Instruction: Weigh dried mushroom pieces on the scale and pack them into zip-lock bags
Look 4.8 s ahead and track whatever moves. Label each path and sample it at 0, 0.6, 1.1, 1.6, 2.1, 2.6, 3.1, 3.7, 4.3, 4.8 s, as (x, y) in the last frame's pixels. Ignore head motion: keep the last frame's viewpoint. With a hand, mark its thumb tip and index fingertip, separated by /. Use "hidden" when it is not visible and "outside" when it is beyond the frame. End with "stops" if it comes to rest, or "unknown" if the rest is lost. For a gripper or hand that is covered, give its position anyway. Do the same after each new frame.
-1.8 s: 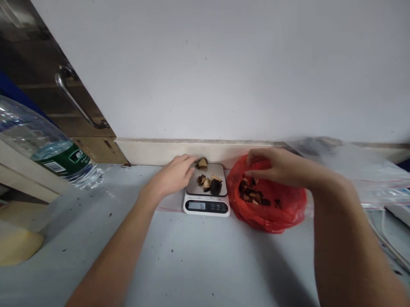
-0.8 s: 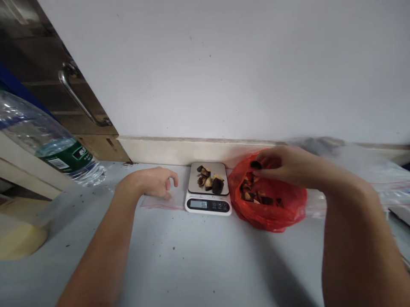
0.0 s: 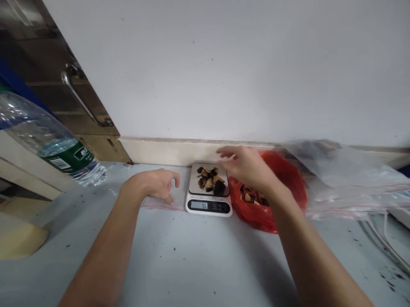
curved brown mushroom slice: (219, 187) (219, 187) (219, 187) (219, 187) (219, 187) (219, 187) (219, 187) (219, 187) (215, 185) (186, 163)
left hand: (171, 206)/(175, 190) (183, 199)/(177, 192) (184, 201)/(180, 195) (190, 191)/(187, 189) (257, 199)/(254, 203) (259, 199)/(256, 203) (229, 190)/(222, 199) (199, 181)/(203, 182) (213, 187)/(211, 196) (181, 162)/(179, 164)
right hand: (220, 162)/(213, 154) (298, 139)/(292, 137) (273, 144)/(269, 147) (296, 155)/(285, 152) (311, 165)/(303, 149) (303, 162)/(301, 146) (296, 153)/(284, 155) (269, 181)/(256, 187) unknown

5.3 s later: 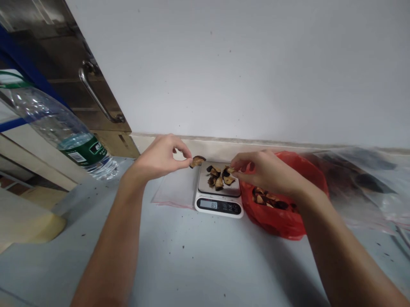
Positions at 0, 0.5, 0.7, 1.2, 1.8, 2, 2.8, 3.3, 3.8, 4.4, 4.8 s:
clear zip-lock bag: (174, 189) (174, 189) (174, 189) (174, 189) (178, 188) (191, 171) (198, 172) (202, 176) (207, 177) (186, 173) (191, 179)
curved brown mushroom slice: (198, 160) (210, 167) (228, 167) hidden hidden hidden hidden hidden hidden hidden hidden
small tan mushroom slice: (231, 170) (226, 190) (226, 190) (226, 190) (226, 190) (226, 190) (226, 190) hidden hidden hidden hidden
bunch of dried mushroom pieces: (218, 177) (218, 177) (218, 177) (218, 177) (218, 177) (218, 177) (218, 177) (229, 178) (221, 166) (169, 187) hidden
left hand: (194, 159)/(191, 163) (204, 164)/(205, 168) (221, 163)/(220, 167) (181, 185)/(179, 185) (178, 183)/(184, 180) (200, 165)/(199, 154) (202, 184)/(203, 154) (203, 189)/(209, 166) (214, 190)/(217, 172) (191, 179)/(192, 154) (194, 188)/(199, 169)
right hand: (234, 173)/(230, 175) (227, 170)/(219, 156) (224, 172)/(225, 171) (280, 179)/(300, 187) (251, 169)/(253, 173) (221, 170)/(209, 164) (226, 182)/(225, 166) (237, 185)/(227, 184) (222, 175)/(217, 169) (210, 182)/(204, 166) (225, 178)/(215, 180)

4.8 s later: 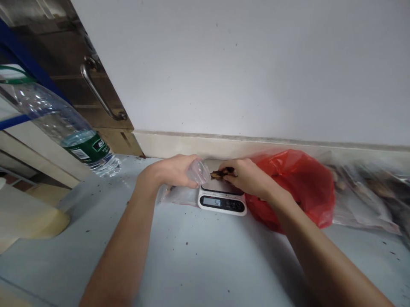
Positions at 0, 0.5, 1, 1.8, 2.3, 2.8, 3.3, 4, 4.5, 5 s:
clear zip-lock bag: (194, 176) (201, 169) (201, 170) (240, 173) (230, 155) (234, 174) (231, 171) (252, 173) (406, 172) (396, 177)
bunch of dried mushroom pieces: hidden hidden hidden (255, 191) (228, 168) (235, 186) (227, 186) (236, 185) hidden hidden
left hand: (197, 185)/(201, 167) (205, 180)/(209, 160) (203, 183)/(210, 159) (220, 153)/(217, 156) (218, 137)/(214, 140) (232, 155)/(228, 167) (211, 147)/(207, 159) (249, 143)/(259, 152) (296, 180)/(300, 188) (249, 178)/(242, 190)
right hand: (228, 175)/(218, 177) (222, 164)/(206, 157) (221, 165)/(206, 158) (232, 162)/(268, 163) (247, 147)/(252, 140) (238, 154)/(234, 163) (258, 152)/(256, 155) (255, 170)/(249, 170) outside/(372, 158) (320, 175)/(306, 180)

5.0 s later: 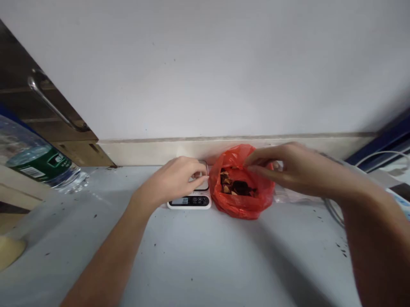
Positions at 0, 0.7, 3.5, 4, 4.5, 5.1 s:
clear zip-lock bag: (300, 160) (286, 167) stops
large brown mushroom slice: hidden hidden hidden (224, 185) (235, 161) (191, 173)
left hand: (202, 176)/(198, 187) (170, 189)/(169, 189) (169, 187)/(167, 187) (171, 187)/(168, 187) stops
right hand: (250, 166)/(245, 171) (204, 177)/(207, 185) (238, 197)/(228, 191) (233, 191)/(226, 191) (227, 167)/(231, 172) (187, 168)/(185, 177)

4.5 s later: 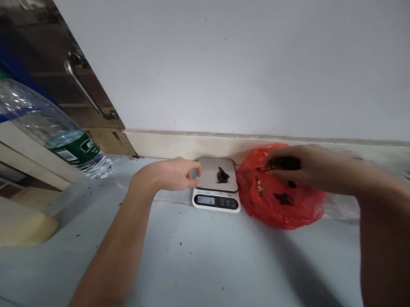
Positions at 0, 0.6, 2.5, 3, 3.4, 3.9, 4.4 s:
clear zip-lock bag: (174, 197) (174, 197) (174, 197) (174, 197) (172, 194) (168, 194) (186, 182)
large brown mushroom slice: (284, 163) (222, 171) (219, 181) (219, 181) (219, 181) (219, 181) hidden
left hand: (200, 183)/(196, 182) (201, 185)/(197, 183) (173, 204)/(179, 191) (169, 197)/(179, 187) (171, 199)/(180, 187) (171, 195)/(182, 184) (201, 174)/(188, 161)
right hand: (268, 169)/(276, 175) (219, 165)/(215, 175) (238, 170)/(240, 173) (238, 169)/(238, 174) (239, 170)/(239, 174) (237, 168)/(238, 176) (201, 175)/(220, 163)

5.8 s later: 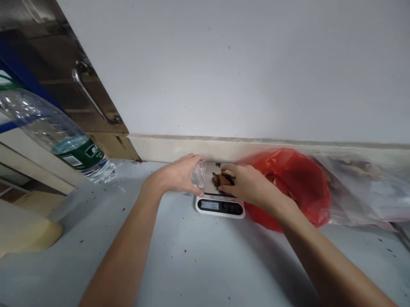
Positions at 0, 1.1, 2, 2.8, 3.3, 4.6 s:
clear zip-lock bag: (197, 177) (191, 169) (194, 178) (189, 178) hidden (224, 184)
dark angular mushroom piece: (217, 180) (217, 180) (217, 180) hidden hidden (238, 194)
pale oval mushroom piece: hidden hidden (170, 194) (168, 196) hidden (211, 194)
left hand: (202, 195)/(204, 163) (207, 183)/(203, 155) (208, 193)/(208, 165) (204, 191)/(204, 166) unknown
right hand: (224, 185)/(222, 184) (222, 165)/(212, 159) (215, 169)/(205, 166) (219, 176)/(208, 161) (205, 178)/(198, 172) (230, 162)/(231, 171)

